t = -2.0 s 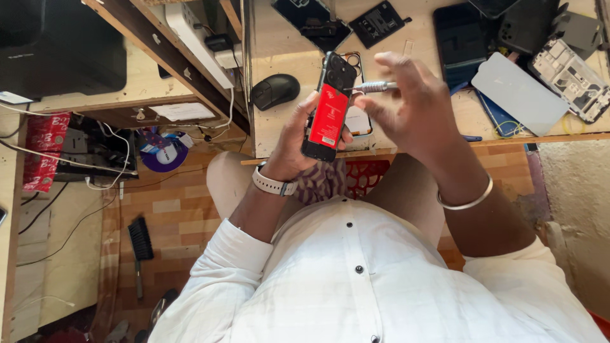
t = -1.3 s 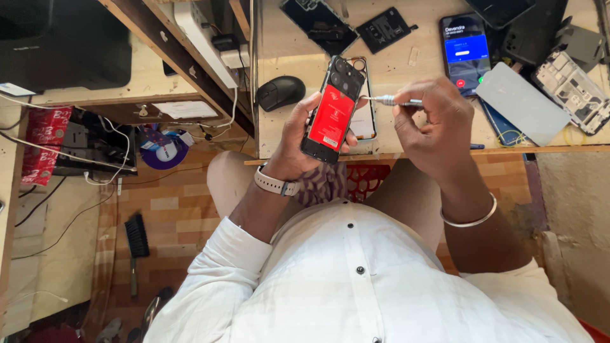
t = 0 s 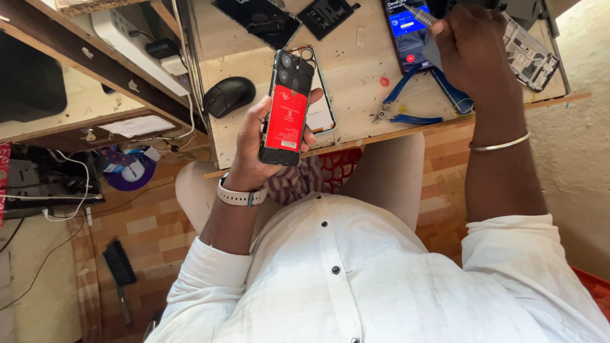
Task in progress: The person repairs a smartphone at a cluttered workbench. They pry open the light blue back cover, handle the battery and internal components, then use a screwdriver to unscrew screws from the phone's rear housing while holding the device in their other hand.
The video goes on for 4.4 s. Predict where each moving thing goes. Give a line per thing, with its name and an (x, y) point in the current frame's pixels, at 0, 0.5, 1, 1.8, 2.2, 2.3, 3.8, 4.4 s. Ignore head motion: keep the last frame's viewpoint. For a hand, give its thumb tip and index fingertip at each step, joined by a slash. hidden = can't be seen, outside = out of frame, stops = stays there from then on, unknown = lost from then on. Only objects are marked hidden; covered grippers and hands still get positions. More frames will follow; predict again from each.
silver precision screwdriver: (428, 20) (466, 29) (467, 43) (376, 78) (335, 87) (335, 87) (349, 89) (334, 82)
light blue phone back cover: (437, 53) (447, 56) (454, 40) (481, 63) stops
right hand: (439, 24)/(448, 37) (478, 39)/(478, 49) (472, 52)/(466, 73) (377, 83)/(378, 71) (337, 89)/(340, 78) (338, 89)/(340, 78) (343, 95)/(344, 81) (328, 85)/(333, 76)

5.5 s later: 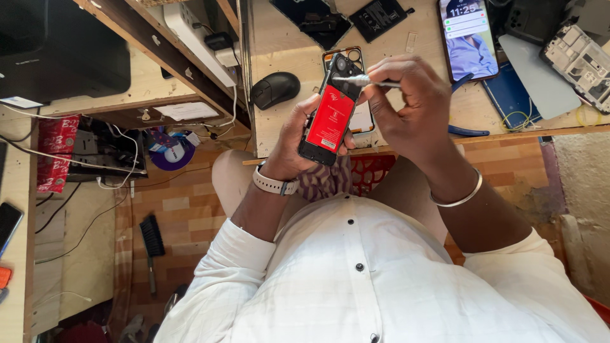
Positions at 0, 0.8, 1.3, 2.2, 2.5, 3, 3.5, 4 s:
silver precision screwdriver: (372, 82) (384, 61) (376, 56) (495, 43) (482, 42) (488, 62) (508, 57) (435, 83)
left hand: (312, 93)/(352, 94) (313, 98)/(358, 100) (307, 98)/(347, 94) (304, 98)/(347, 91) (299, 99)/(344, 94) (301, 98)/(345, 93) (299, 99)/(345, 95) (294, 96)/(341, 93)
right hand: (368, 81)/(377, 77) (365, 70)/(382, 46) (365, 67)/(372, 39) (515, 34)/(509, 40) (504, 21)/(499, 29) (516, 43)/(500, 44) (545, 48)/(517, 42) (433, 90)/(431, 87)

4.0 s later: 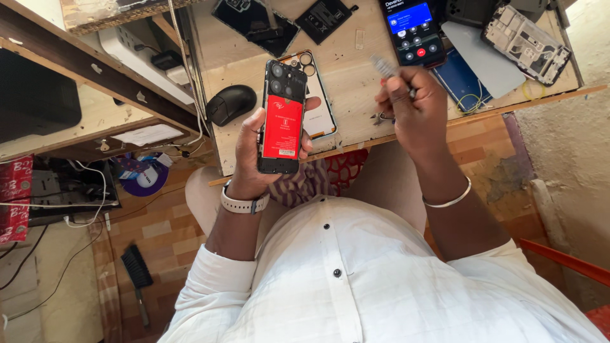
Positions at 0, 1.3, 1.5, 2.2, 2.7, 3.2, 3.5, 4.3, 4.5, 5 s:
silver precision screwdriver: (392, 74) (350, 93) (343, 101) (361, 88) (354, 85) (337, 76) (342, 79) (335, 73) (328, 72) (336, 67)
left hand: (254, 107)/(301, 96) (252, 102)/(298, 90) (255, 103)/(304, 92) (256, 105)/(310, 91) (257, 108)/(313, 94) (261, 112)/(313, 95) (260, 112)/(312, 94) (264, 112)/(313, 101) (266, 115)/(313, 103) (263, 112)/(308, 102)
right hand: (391, 82)/(389, 79) (351, 98)/(352, 83) (346, 106)/(343, 93) (365, 92)/(370, 85) (357, 88)/(362, 78) (346, 81)/(349, 72) (349, 82)/(354, 75) (342, 79)/(343, 72) (330, 70)/(337, 58) (330, 77)/(332, 49)

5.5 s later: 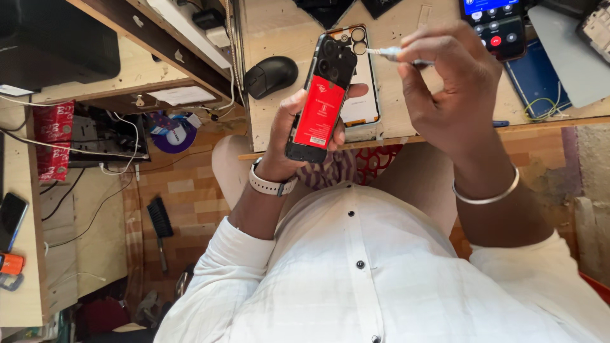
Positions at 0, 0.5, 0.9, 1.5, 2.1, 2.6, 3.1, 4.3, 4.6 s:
opened black smartphone with red battery: (320, 100) (320, 106) (319, 107) (318, 108) (317, 106) (315, 105) (319, 106) (311, 106) (310, 107)
silver precision screwdriver: (397, 54) (386, 72) (377, 70) (377, 68) (372, 66) (376, 65) (384, 68) stops
left hand: (297, 90)/(347, 80) (294, 88)/(351, 85) (296, 92)/(353, 93) (298, 92)/(347, 102) (296, 91)/(345, 94) (292, 88)/(342, 93) (302, 95)/(355, 91) (291, 81)/(343, 74) (291, 83)/(343, 77)
right hand: (404, 67)/(402, 62) (389, 77)/(395, 72) (379, 75)/(383, 70) (369, 73)/(378, 58) (368, 77)/(376, 52) (365, 76)/(373, 52) (390, 77)/(391, 76) (380, 74)/(383, 67) (383, 75)/(387, 69)

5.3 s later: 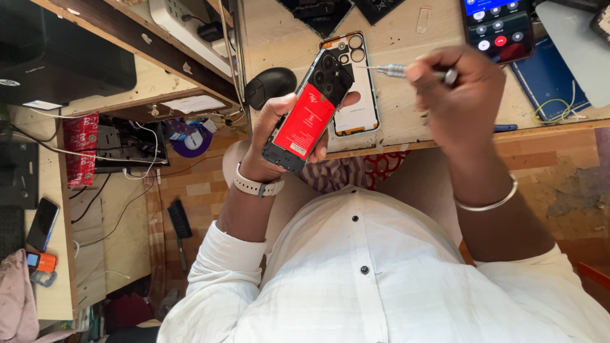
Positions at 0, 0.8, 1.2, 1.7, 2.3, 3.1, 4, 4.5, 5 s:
opened black smartphone with red battery: (307, 111) (315, 116) (315, 118) (290, 117) (372, 91) (371, 96) (375, 93) (370, 105) (331, 53)
silver precision screwdriver: (405, 71) (358, 58) (348, 66) (356, 87) (412, 72) (409, 78) (415, 75) (411, 85) outside
left hand: (287, 94)/(340, 82) (311, 114)/(337, 107) (315, 114)/(334, 107) (261, 107)/(309, 93) (339, 188)/(338, 187) (353, 186)/(354, 179) (357, 173)/(362, 155) (320, 181)/(319, 176) (326, 72)/(332, 38)
right hand: (410, 69)/(416, 66) (339, 69)/(356, 35) (345, 72)/(352, 40) (338, 96)/(348, 87) (384, 77)/(377, 85) (382, 83)/(376, 88) (388, 81)/(385, 87) (385, 88)/(377, 93) (389, 31)/(396, 37)

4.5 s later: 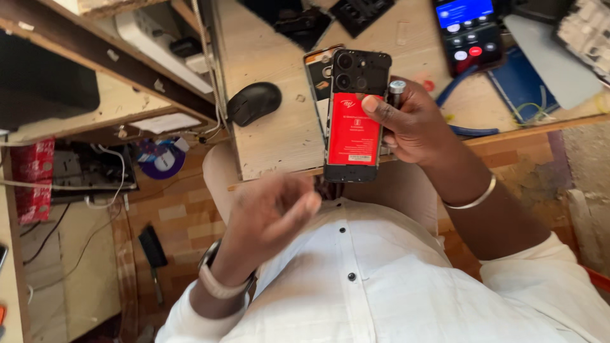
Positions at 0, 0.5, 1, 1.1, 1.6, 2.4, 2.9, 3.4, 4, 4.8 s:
opened black smartphone with red battery: (356, 116) (315, 66) (285, 32) (288, 35) (281, 45) (273, 45) (277, 43) (278, 46) (281, 45) (275, 45)
silver precision screwdriver: (396, 95) (396, 13) (368, 119) (372, 108) (403, 32) (350, 57) (348, 64) (344, 63) (335, 68) (348, 62)
left hand: (312, 197)/(309, 191) (312, 86)/(315, 51) (217, 27)/(284, 10) (219, 28)/(289, 9) (222, 38)/(288, 22) (221, 42)/(284, 24) (228, 41)/(287, 22) (237, 44)/(288, 25) (243, 46)/(297, 34) (236, 46)/(290, 30)
right hand: (370, 99)/(362, 105) (372, 43)/(376, 50) (359, 141)/(364, 115) (359, 125)/(371, 103) (391, 39)/(395, 39) (352, 64)/(363, 48) (348, 71)/(358, 56) (346, 69)/(350, 56) (349, 89)/(342, 74) (346, 76)/(336, 50)

